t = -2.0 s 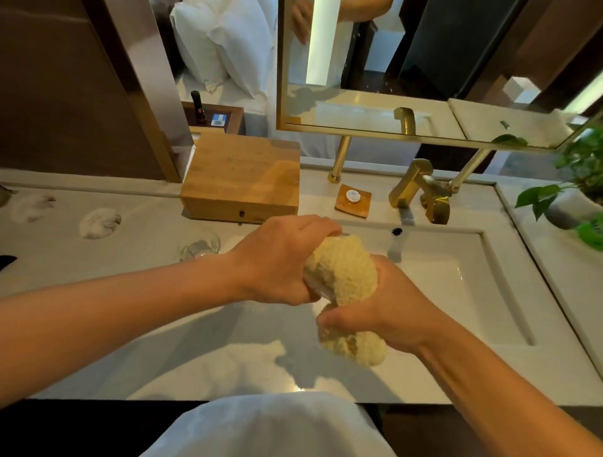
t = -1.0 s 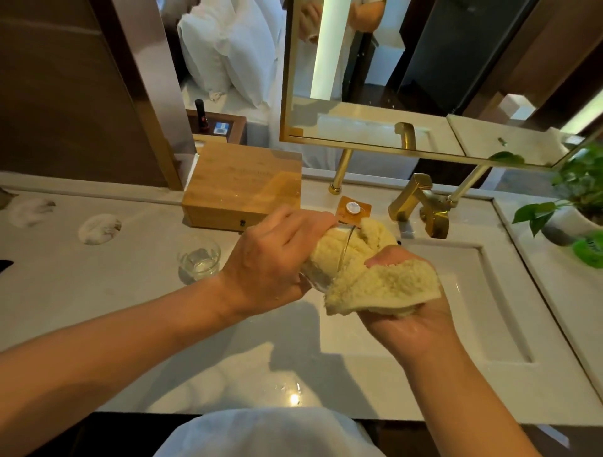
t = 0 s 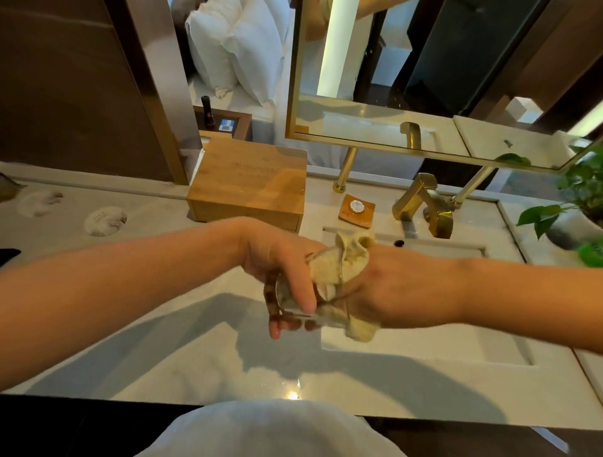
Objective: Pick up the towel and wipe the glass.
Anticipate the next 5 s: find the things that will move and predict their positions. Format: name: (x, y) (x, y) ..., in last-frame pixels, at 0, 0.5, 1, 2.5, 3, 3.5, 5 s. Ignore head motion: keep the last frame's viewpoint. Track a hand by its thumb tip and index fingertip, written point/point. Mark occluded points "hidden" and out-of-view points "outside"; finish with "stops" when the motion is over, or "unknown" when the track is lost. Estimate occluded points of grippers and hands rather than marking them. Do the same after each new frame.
yellow towel: (345, 276) (351, 287) (343, 304) (388, 318) (361, 284) (383, 258) (486, 299)
clear drinking glass: (303, 290) (315, 275) (349, 247) (363, 285) (352, 265) (365, 262) (478, 309)
left hand: (304, 325)/(325, 322) (316, 284)/(320, 249) (373, 280)/(350, 198) (379, 306)/(387, 285) (358, 236)/(358, 242) (370, 232)/(377, 249) (478, 311)/(480, 313)
right hand: (338, 297)/(338, 299) (352, 256)/(327, 258) (377, 255)/(334, 252) (339, 263)/(358, 280) (361, 231)/(352, 243) (365, 239)/(370, 231) (465, 282)/(462, 281)

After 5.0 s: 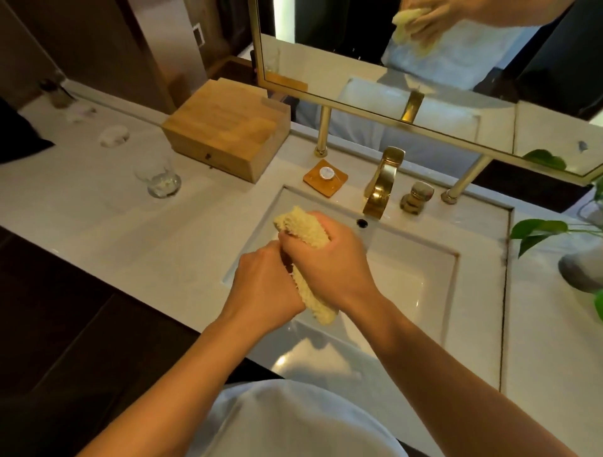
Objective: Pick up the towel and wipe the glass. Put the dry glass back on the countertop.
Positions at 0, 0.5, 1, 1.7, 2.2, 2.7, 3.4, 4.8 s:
yellow towel: (304, 259) (303, 253) (301, 247) (211, 220) (205, 240) (198, 239) (166, 192) (230, 132)
clear drinking glass: (286, 264) (296, 299) (287, 241) (153, 210) (134, 208) (135, 209) (117, 204) (117, 204)
left hand: (310, 275)/(298, 272) (296, 337)/(304, 304) (276, 251)/(277, 230) (171, 235)/(162, 181) (146, 226)/(144, 182) (144, 223)/(144, 190) (117, 154)/(139, 165) (205, 89)/(196, 84)

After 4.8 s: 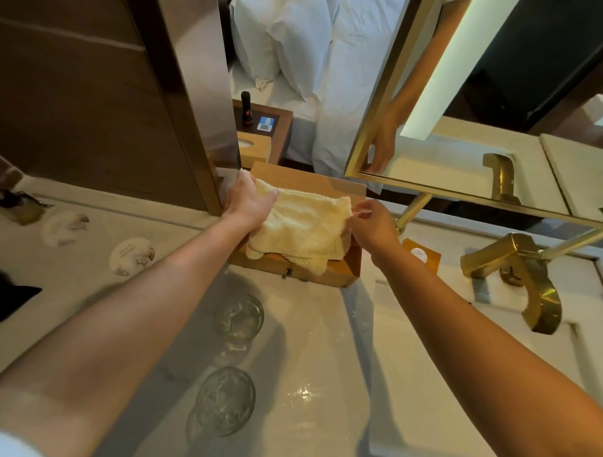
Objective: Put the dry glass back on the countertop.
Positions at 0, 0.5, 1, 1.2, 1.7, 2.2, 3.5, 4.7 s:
clear drinking glass: (225, 400) (225, 400) (225, 400) (214, 409) (258, 367) (260, 359) (217, 290) (104, 247)
clear drinking glass: (238, 318) (238, 318) (249, 316) (230, 319) (173, 353) (189, 348) (54, 317) (46, 220)
left hand: (275, 187)/(254, 179) (271, 257)/(270, 238) (257, 341)/(265, 299) (238, 342)/(245, 300) (191, 401)/(153, 321) (204, 381)/(185, 348) (62, 333)/(30, 304) (33, 222)/(51, 202)
right hand: (348, 220)/(355, 208) (288, 278)/(285, 269) outside/(218, 380) (222, 435)/(211, 375) (246, 412)/(284, 321) (244, 390)/(262, 348) (209, 298)/(219, 259) (99, 251)/(99, 227)

